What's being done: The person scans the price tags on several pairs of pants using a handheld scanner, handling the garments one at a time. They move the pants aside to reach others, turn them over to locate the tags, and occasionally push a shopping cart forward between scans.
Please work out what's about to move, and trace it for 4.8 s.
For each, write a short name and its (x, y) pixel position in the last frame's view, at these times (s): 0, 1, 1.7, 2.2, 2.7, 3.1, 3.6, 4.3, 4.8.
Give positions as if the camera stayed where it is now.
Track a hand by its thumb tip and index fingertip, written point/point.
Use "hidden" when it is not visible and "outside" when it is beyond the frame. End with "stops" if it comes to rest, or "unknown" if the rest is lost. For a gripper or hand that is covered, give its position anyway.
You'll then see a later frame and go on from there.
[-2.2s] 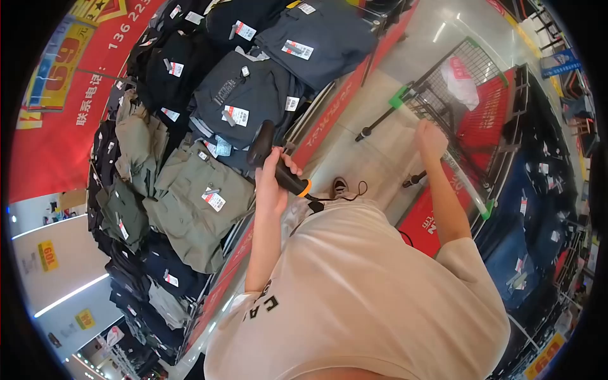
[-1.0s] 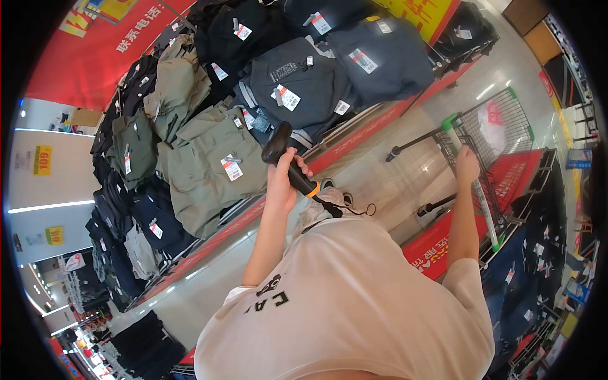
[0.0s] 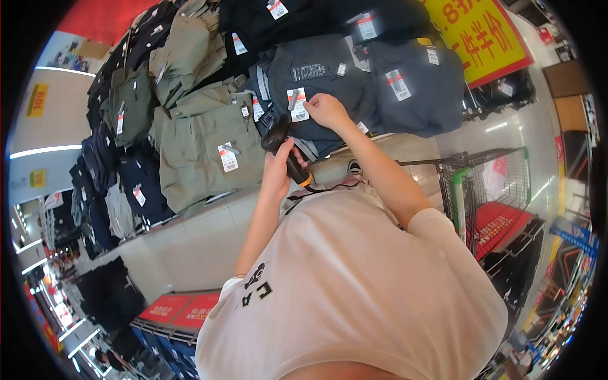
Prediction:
black and orange barcode scanner: (285, 152) (321, 135) (317, 125) (372, 116) (406, 113) (410, 113) (413, 79) (276, 54) (267, 51)
left hand: (292, 140)/(292, 145) (328, 125)/(326, 128) (325, 118)/(324, 121) (382, 116)/(378, 119) (417, 116)/(412, 120) (420, 113)/(416, 120) (417, 72)/(419, 80) (277, 44)/(289, 49) (273, 40)/(276, 47)
right hand: (306, 105)/(312, 107) (308, 105)/(311, 110) (415, 100)/(414, 98) (405, 92)/(411, 89) (406, 90)/(401, 91) (406, 90)/(399, 90) (405, 89)/(398, 92) (288, 5)/(295, 4) (280, 19)/(284, 19)

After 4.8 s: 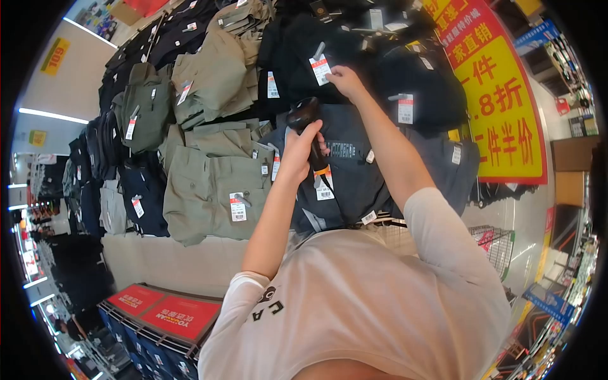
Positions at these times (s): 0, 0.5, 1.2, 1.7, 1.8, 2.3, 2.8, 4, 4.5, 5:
black and orange barcode scanner: (309, 131) (328, 114) (334, 153) (335, 212) (337, 215) (336, 216) (399, 218) (380, 202) (394, 203) (392, 202)
shopping cart with green trim: (489, 249) (489, 249) (489, 249) (463, 289) (464, 291) (472, 292) (496, 278) (513, 256) stops
blue-gray folded pants: (445, 169) (445, 169) (445, 169) (445, 169) (445, 169) (445, 169) (445, 169) (445, 169) (444, 166) (471, 153)
left hand: (318, 122)/(318, 128) (340, 110)/(336, 119) (346, 148)/(343, 150) (347, 208)/(344, 209) (348, 213)/(345, 214) (346, 214)/(343, 213) (408, 215)/(402, 218) (388, 198)/(387, 204) (403, 203)/(400, 200) (401, 200)/(399, 202)
right hand: (324, 76)/(328, 76) (328, 92)/(326, 90) (384, 114)/(378, 110) (427, 287)/(442, 289) (431, 287)/(438, 289) (449, 281)/(450, 285) (473, 272)/(475, 277) (426, 204)/(427, 186) (470, 174)/(466, 173) (505, 148)/(501, 141)

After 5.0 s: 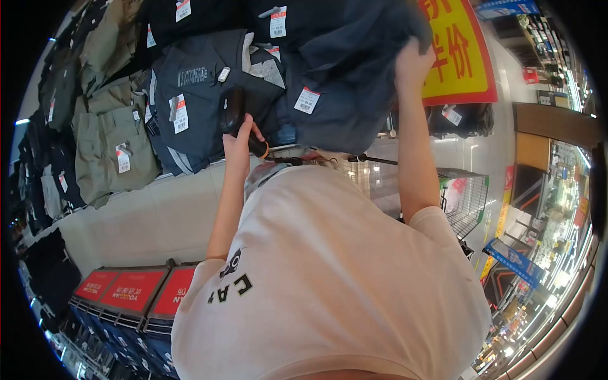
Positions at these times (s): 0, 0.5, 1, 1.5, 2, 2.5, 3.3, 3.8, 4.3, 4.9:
black and orange barcode scanner: (239, 121) (243, 117) (290, 125) (273, 123) (243, 106) (246, 103) (248, 103) (261, 99) (277, 82) (286, 76)
blue-gray folded pants: (366, 57) (335, 96) (334, 82) (334, 78) (331, 99) (337, 84) (332, 89) (334, 86) (340, 85) (340, 85)
left hand: (250, 116)/(253, 121) (255, 117)/(257, 121) (301, 134)/(295, 138) (288, 127)/(284, 131) (252, 106)/(252, 106) (257, 104)/(258, 105) (259, 104)/(258, 104) (274, 101)/(272, 102) (290, 82)/(288, 84) (301, 79)/(298, 81)
right hand: (411, 40)/(406, 33) (341, 105)/(335, 94) (355, 73)/(351, 72) (350, 90)/(353, 79) (331, 141)/(326, 110) (344, 82)/(344, 63) (337, 122)/(325, 92) (323, 120)/(325, 81) (323, 88)/(335, 60) (294, 12)/(298, 1)

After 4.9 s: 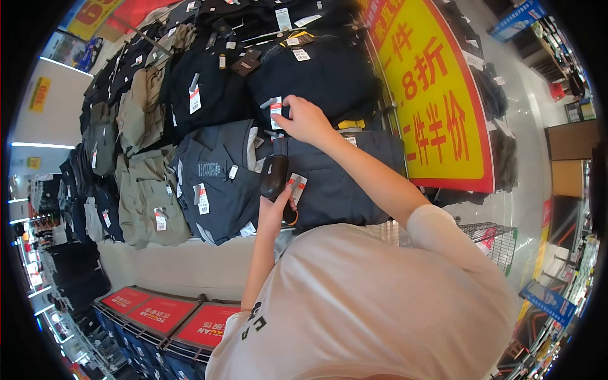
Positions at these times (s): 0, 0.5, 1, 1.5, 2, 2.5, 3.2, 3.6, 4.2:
black and orange barcode scanner: (276, 183) (270, 176) (271, 154) (274, 153) (263, 164) (265, 167) (269, 143) (250, 121) (251, 124)
black folded pants: (313, 81) (313, 81) (313, 81) (313, 81) (313, 81) (298, 83) (305, 73) (301, 76) (301, 77)
left hand: (289, 187)/(289, 186) (284, 180)/(284, 181) (281, 149)/(280, 156) (285, 148)/(285, 158) (264, 156)/(271, 164) (267, 158)/(274, 166) (283, 138)/(281, 145) (258, 113)/(260, 120) (262, 120)/(259, 125)
right hand: (278, 117)/(283, 102) (281, 116)/(281, 120) (281, 118)/(280, 122) (281, 118)/(280, 122) (302, 134)/(293, 92) (322, 71)/(319, 59) (333, 73)/(329, 60) (330, 75)/(328, 64) (329, 79)/(329, 69)

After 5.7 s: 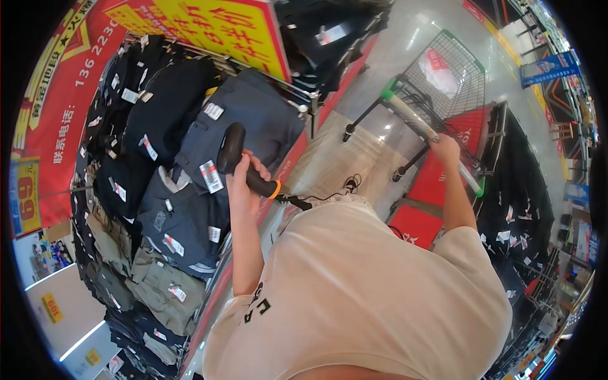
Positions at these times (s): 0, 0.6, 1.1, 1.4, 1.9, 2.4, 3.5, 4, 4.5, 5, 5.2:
black and orange barcode scanner: (243, 163) (373, 129) (396, 66) (389, 33) (397, 13) (409, 12) outside outside outside stops
shopping cart with green trim: (437, 100) (471, 94) (467, 62) (461, 46) (457, 25) (447, 13) outside stops
left hand: (245, 156)/(250, 154) (378, 121)/(376, 123) (402, 61)/(400, 66) (392, 29)/(392, 33) (398, 8)/(398, 12) (409, 7)/(407, 11) outside outside stops
right hand: (432, 140)/(439, 142) (458, 126)/(461, 127) (459, 99)/(463, 101) (457, 81)/(462, 84) (461, 53)/(465, 56) (460, 35)/(465, 36) outside outside outside stops

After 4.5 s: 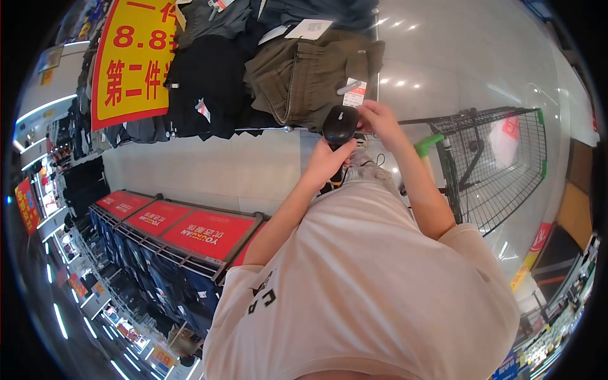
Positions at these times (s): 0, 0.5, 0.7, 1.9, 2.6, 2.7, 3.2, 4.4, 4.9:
black and orange barcode scanner: (339, 132) (347, 132) (344, 129) (227, 120) (335, 105) (344, 105) (345, 96) (219, 130) (181, 140)
olive-brown drawstring pants: (312, 79) (312, 79) (312, 79) (314, 37) (290, 39) (291, 38) (292, 43) (299, 67) (235, 88)
left hand: (355, 143)/(353, 145) (362, 141)/(360, 145) (358, 140)/(357, 140) (230, 118)/(237, 115) (342, 121)/(336, 117) (349, 122)/(343, 116) (346, 115)/(336, 108) (226, 128)/(229, 122) (184, 139)/(188, 135)
right hand: (358, 108)/(352, 109) (362, 104)/(355, 106) (363, 105)/(356, 107) (343, 58)/(345, 47) (318, 47)/(312, 33) (317, 49)/(308, 38) (321, 51)/(312, 42) (327, 103)/(306, 71) (191, 113)/(197, 108)

